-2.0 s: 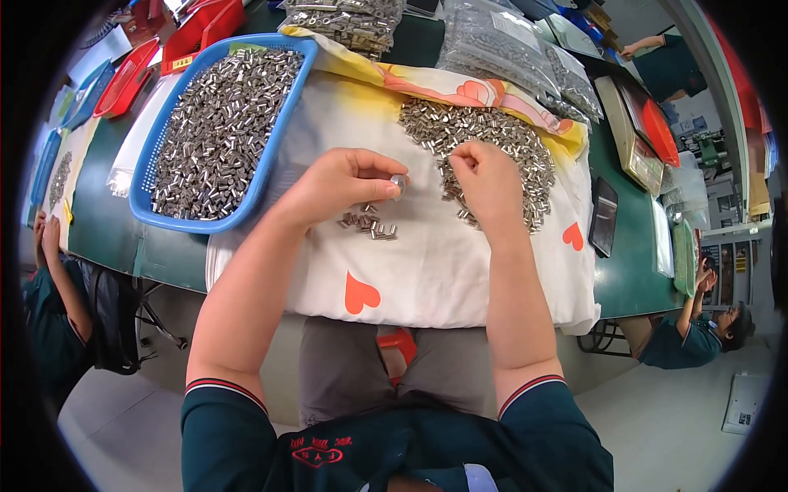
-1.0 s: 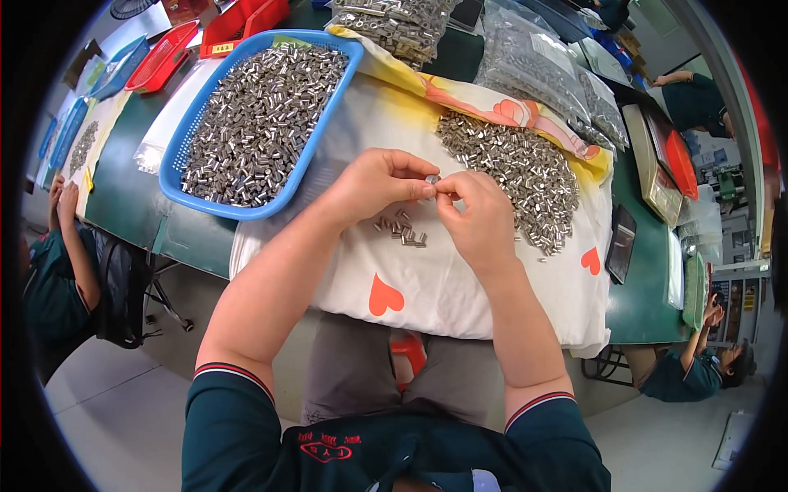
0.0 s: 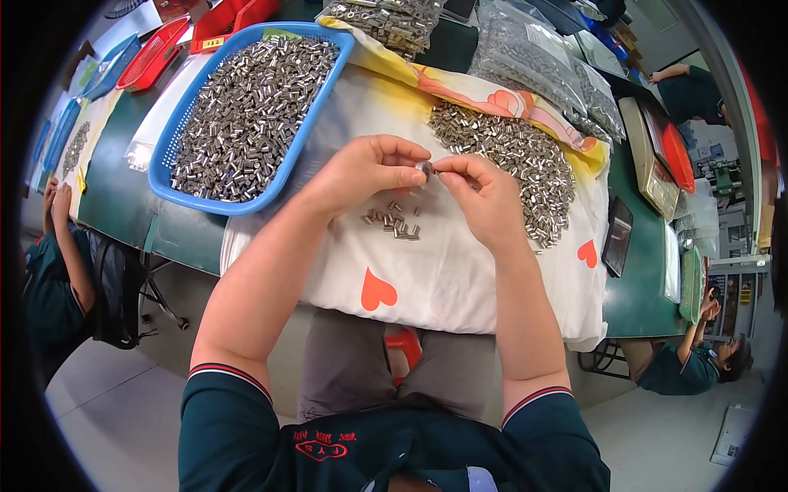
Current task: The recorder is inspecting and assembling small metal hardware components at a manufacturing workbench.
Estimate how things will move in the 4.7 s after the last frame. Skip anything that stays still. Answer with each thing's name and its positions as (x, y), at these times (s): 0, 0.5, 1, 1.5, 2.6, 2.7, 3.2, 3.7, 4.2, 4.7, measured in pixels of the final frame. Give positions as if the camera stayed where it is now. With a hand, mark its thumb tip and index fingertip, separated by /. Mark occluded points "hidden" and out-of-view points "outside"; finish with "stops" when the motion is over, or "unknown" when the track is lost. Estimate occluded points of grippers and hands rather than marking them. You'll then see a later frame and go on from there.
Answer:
round metal ring gauge: (425, 171) (427, 180) (423, 190) (423, 183) (428, 174) (426, 172) (426, 174) (423, 186) stops
left hand: (422, 174)/(426, 162) (418, 182)/(425, 167) (417, 200)/(425, 184) (417, 191)/(426, 176) (420, 178)/(428, 160) (421, 177)/(427, 161) (422, 183)/(428, 163) (418, 195)/(426, 177) (419, 200)/(428, 178) (419, 191)/(427, 173)
right hand: (445, 176)/(442, 171) (437, 187)/(441, 180) (475, 200)/(475, 194) (473, 198)/(470, 200) (438, 180)/(437, 174) (438, 181)/(438, 174) (439, 184)/(441, 173) (484, 179)/(483, 176) (475, 193)/(475, 192) (457, 186)/(457, 183)

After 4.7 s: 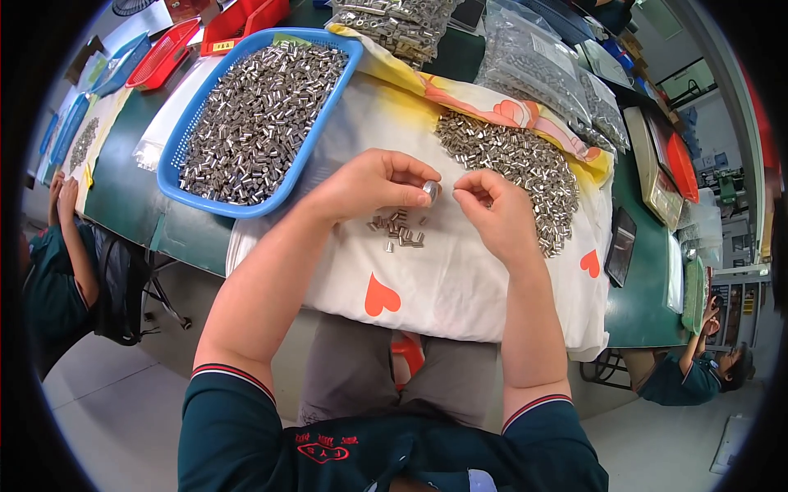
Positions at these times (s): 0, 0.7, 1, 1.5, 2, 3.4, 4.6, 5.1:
right hand: (463, 196)/(463, 192) (443, 203)/(450, 192) (473, 194)/(479, 190) (457, 206)/(458, 203) (445, 199)/(448, 191) (450, 197)/(446, 191) (478, 185)/(478, 183) (451, 187)/(449, 179)

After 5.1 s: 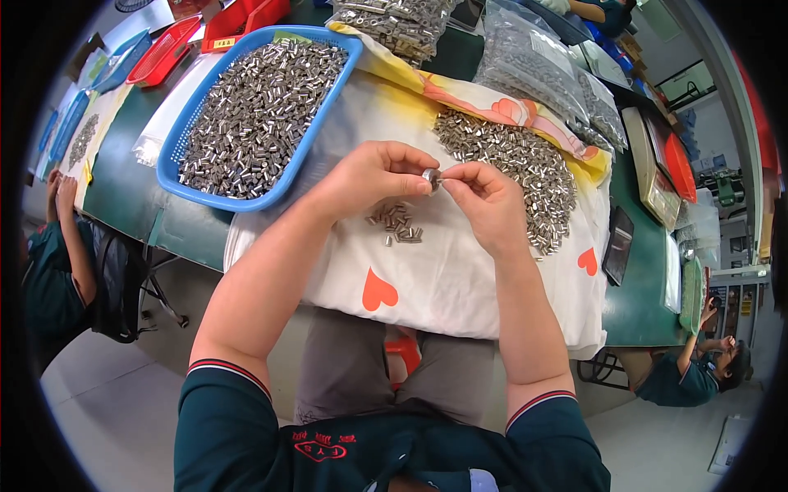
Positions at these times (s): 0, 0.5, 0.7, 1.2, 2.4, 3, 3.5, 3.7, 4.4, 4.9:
left hand: (426, 185)/(433, 167) (421, 186)/(430, 169) (422, 193)/(428, 178) (422, 199)/(433, 182) (424, 190)/(428, 174) (423, 187)/(430, 167) (421, 188)/(429, 170) (421, 197)/(426, 181) (422, 195)/(429, 176) (421, 186)/(428, 168)
right hand: (447, 183)/(445, 176) (443, 188)/(443, 179) (442, 191)/(441, 182) (440, 197)/(441, 189) (471, 181)/(468, 179) (446, 186)/(443, 180) (441, 190)/(443, 183) (440, 195)/(439, 189) (470, 173)/(470, 172) (442, 188)/(440, 181)

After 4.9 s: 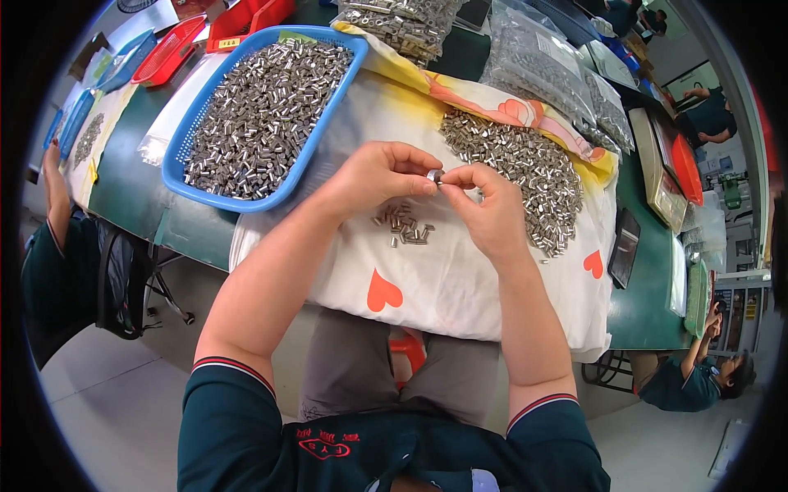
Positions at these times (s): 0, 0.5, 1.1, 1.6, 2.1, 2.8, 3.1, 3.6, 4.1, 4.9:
round metal ring gauge: (435, 177) (434, 183) (433, 176) (432, 167) (430, 168) (434, 177) (434, 185) (434, 164) (439, 164) (416, 147)
left hand: (428, 187)/(435, 169) (428, 192)/(435, 174) (426, 177)/(433, 164) (429, 173)/(434, 155) (429, 175)/(433, 159) (432, 182)/(438, 167) (430, 190)/(439, 175) (425, 155)/(433, 144) (429, 160)/(421, 160) (427, 156)/(421, 142)
right hand: (449, 189)/(447, 182) (450, 195)/(448, 187) (448, 191)/(443, 178) (500, 170)/(500, 164) (478, 175)/(483, 174) (445, 188)/(446, 180) (446, 191)/(448, 183) (446, 184)/(452, 175) (434, 175)/(449, 170) (412, 227)/(413, 214)

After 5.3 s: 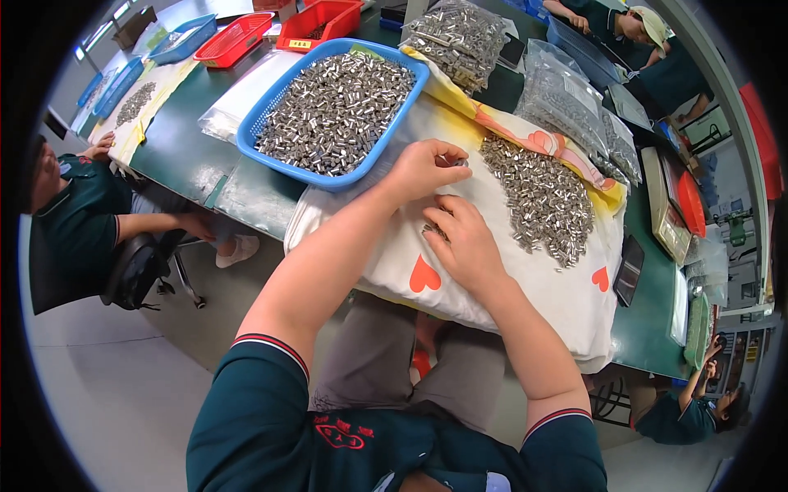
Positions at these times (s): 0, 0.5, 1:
round metal ring gauge: (458, 164) (466, 187) (468, 186)
small bunch of metal pins: (433, 229) (449, 236) (440, 233)
left hand: (468, 173)/(462, 160) (471, 196)/(473, 180) (404, 304)/(413, 300)
right hand: (430, 235)/(429, 215) (459, 255)/(459, 237) (430, 228)/(445, 211)

